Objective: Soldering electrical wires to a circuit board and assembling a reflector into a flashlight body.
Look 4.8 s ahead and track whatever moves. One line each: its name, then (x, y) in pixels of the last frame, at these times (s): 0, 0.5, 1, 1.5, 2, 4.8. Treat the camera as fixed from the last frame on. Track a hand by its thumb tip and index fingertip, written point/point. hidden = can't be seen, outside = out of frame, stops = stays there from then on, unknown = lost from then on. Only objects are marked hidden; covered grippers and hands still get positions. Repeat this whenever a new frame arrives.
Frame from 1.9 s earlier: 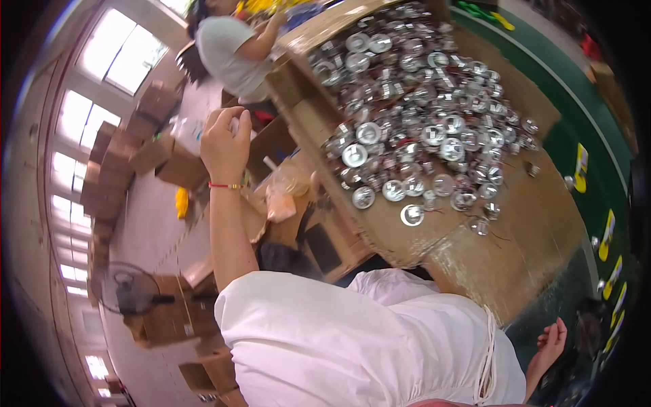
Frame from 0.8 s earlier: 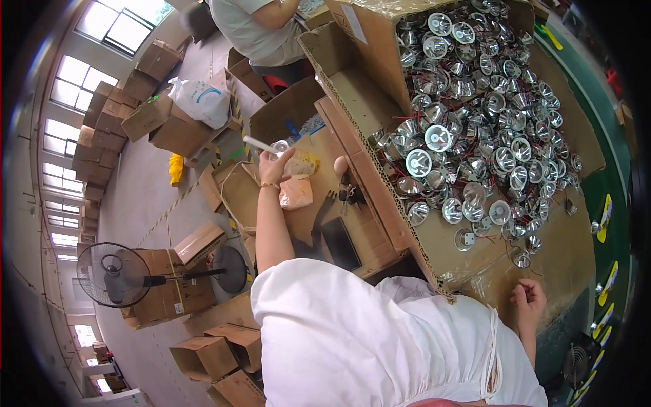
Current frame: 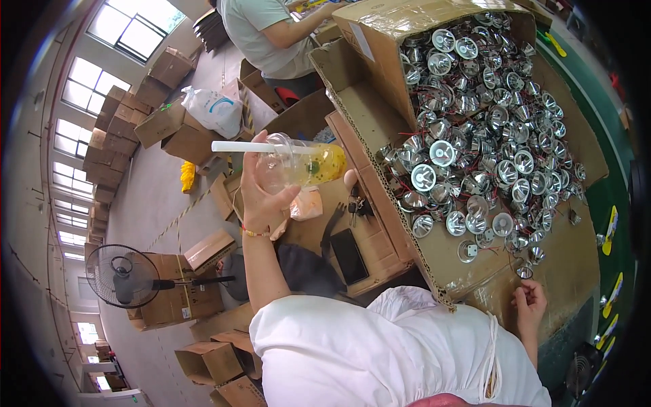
clear plastic drink cup with straw: (300, 164) (339, 232) (463, 274) (473, 258) (471, 246) (494, 236)
left hand: (299, 183)/(267, 130) (359, 289)/(345, 190) (476, 335)/(524, 333) (500, 316)/(532, 338) (492, 307)/(530, 332) (513, 297)/(554, 321)
right hand: (519, 288)/(522, 281) (513, 293)/(516, 287) (516, 299)/(518, 295) (519, 302)/(519, 298) (517, 303)/(518, 299) (512, 302)/(512, 299)

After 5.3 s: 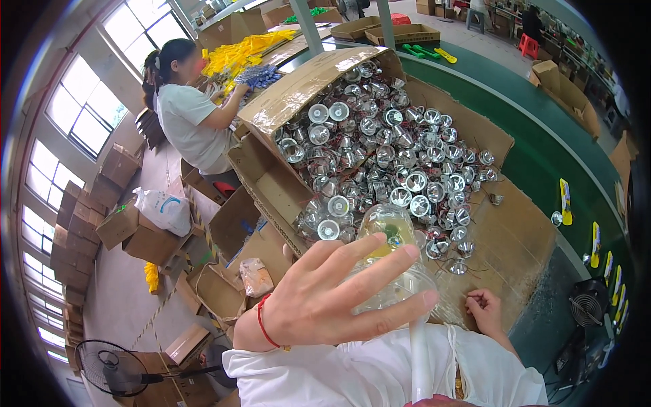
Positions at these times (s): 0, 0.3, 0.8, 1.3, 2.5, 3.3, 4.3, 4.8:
clear plastic drink cup with straw: (393, 259) (381, 271) (294, 342) (248, 226) hidden hidden hidden hidden
left hand: (389, 296)/(427, 295) (382, 314)/(415, 298) (299, 365)/(299, 331) (256, 237)/(233, 219) (240, 228)/(221, 216) (425, 272)/(449, 251) (426, 261)/(443, 244) (430, 248)/(440, 236)
right hand: (469, 297)/(469, 295) (470, 298)/(471, 295) (476, 295)/(475, 291) (473, 298)/(473, 296) (449, 300)/(452, 300) (448, 297)/(450, 297) stops

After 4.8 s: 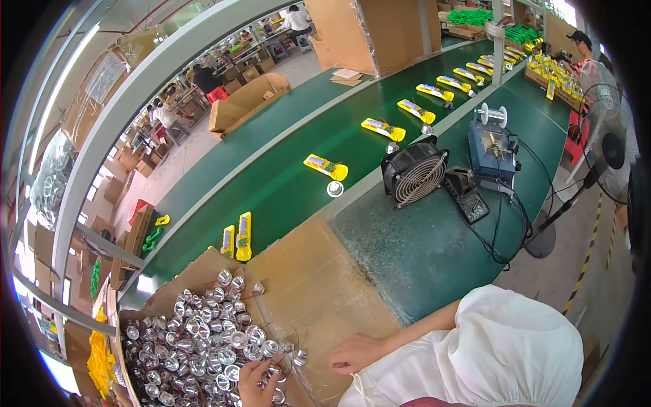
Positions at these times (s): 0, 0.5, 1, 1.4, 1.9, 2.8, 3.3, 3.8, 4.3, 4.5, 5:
soldering iron: (495, 186) (495, 186) (495, 186) (495, 186) (490, 176) (441, 254) (389, 267) (367, 282) (367, 282) (369, 280) (373, 282)
yellow flashlight body with circuit board: (244, 236) (244, 236) (244, 236) (270, 237) (315, 284) stops
silver reflector with wires: (258, 289) (258, 289) (258, 289) (258, 289) (258, 289) (288, 293) (320, 330) (325, 325) stops
left hand: (276, 375)/(269, 363) (262, 371)/(258, 365) (259, 248)/(239, 237) (277, 256)/(265, 253) (276, 308)/(255, 307) (270, 279)/(273, 280) (312, 309)/(312, 309) (319, 306)/(318, 310) stops
right hand: (337, 368)/(337, 365) (334, 368)/(334, 366) (408, 243)/(401, 237) (486, 195)/(493, 188) (480, 174)/(479, 170) (427, 257)/(426, 250) (382, 274)/(378, 265) (358, 291)/(359, 287) (358, 289)/(360, 286) (363, 285)/(365, 281) (364, 288)/(368, 285)

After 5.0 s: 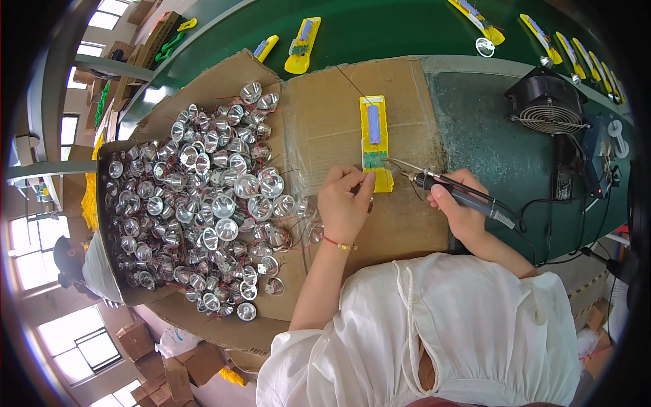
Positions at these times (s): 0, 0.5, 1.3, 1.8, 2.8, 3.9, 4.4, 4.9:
soldering iron: (463, 194) (465, 199) (506, 182) (510, 184) (503, 208) (474, 228) (468, 225) (467, 224)
yellow flashlight body with circuit board: (375, 143) (375, 143) (386, 107) (434, 19) stops
yellow flashlight body with circuit board: (302, 45) (302, 45) (302, 45) (327, 31) (386, 170) stops
silver reflector with wires: (368, 206) (369, 207) (388, 171) (418, 46) stops
left hand: (370, 174)/(366, 175) (370, 172)/(366, 175) (374, 135)/(370, 138) (330, 56)/(321, 31) (336, 201)/(327, 199) (377, 196)/(372, 197) stops
right hand: (435, 185)/(439, 182) (436, 186)/(439, 184) (484, 170)/(483, 172) (480, 167)/(481, 169) (481, 185)/(480, 182) (450, 213)/(453, 211) (440, 210)/(444, 208) (439, 208)/(442, 206)

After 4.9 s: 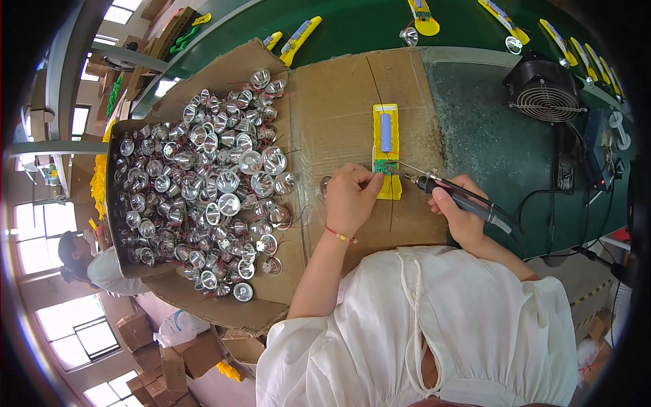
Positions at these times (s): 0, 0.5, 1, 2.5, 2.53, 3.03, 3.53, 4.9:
soldering iron: (464, 199) (483, 198) (492, 188) (491, 177) (495, 179) (499, 187) (496, 198) (467, 196)
yellow flashlight body with circuit board: (387, 151) (387, 151) (380, 49) (418, 16) stops
silver reflector with wires: (327, 187) (358, 208) (367, 96) (394, 36) stops
silver reflector with wires: hidden hidden hidden (324, 208) (326, 203) (317, 181) hidden (366, 183)
left hand: (379, 175)/(375, 179) (354, 169)/(351, 171) (367, 71)/(357, 77) (327, 215)/(327, 190) (329, 206)/(329, 183) (332, 165)/(314, 166) (339, 180)/(337, 170) (379, 170)/(374, 174)
right hand: (437, 188)/(440, 188) (462, 186)/(464, 183) (470, 173)/(474, 173) (471, 159)/(471, 160) (474, 160)/(473, 160) (485, 170)/(484, 172) (480, 182)/(480, 179) (442, 188)/(445, 185)

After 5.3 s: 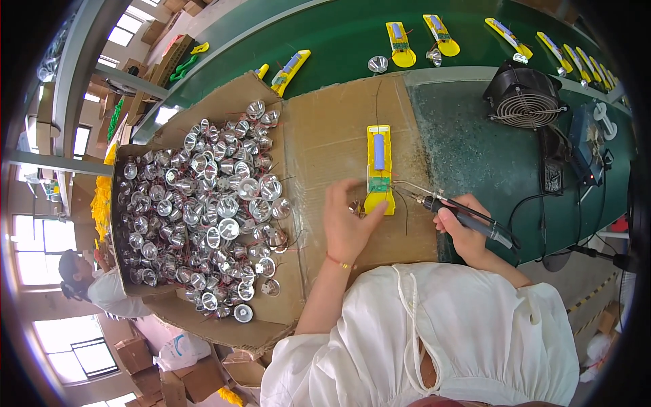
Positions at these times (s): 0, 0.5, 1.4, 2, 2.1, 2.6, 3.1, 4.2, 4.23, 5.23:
soldering iron: (468, 218) (462, 219) (468, 217) (487, 202) (486, 203) (484, 202) (487, 197) (458, 209) (458, 210) (478, 215)
yellow flashlight body with circuit board: (379, 170) (379, 170) (379, 170) (386, 133) (377, 81) (383, 35) stops
yellow flashlight body with circuit board: (290, 72) (290, 72) (290, 72) (290, 72) (290, 72) (325, 72) (383, 166) stops
silver reflector with wires: (357, 208) (358, 211) (376, 197) (387, 188) (389, 125) (378, 59) stops
silver reflector with wires: hidden hidden hidden hidden hidden hidden hidden (358, 203) (359, 202) (361, 220)
left hand: (375, 201)/(356, 184) (373, 201)/(370, 198) (376, 196)/(371, 196) (371, 160)/(368, 161) (364, 104)/(360, 107) (325, 96)/(314, 72) (297, 175)/(288, 164) (374, 192)/(371, 195) (374, 191)/(371, 195) (357, 210)/(353, 192)
right hand: (444, 208)/(446, 206) (437, 213)/(442, 209) (444, 209)/(448, 206) (469, 192)/(471, 192) (466, 191)/(468, 191) (465, 189)/(466, 191) (472, 184)/(472, 187) (430, 203)/(435, 200) (430, 202)/(435, 200) (455, 204)/(457, 201)

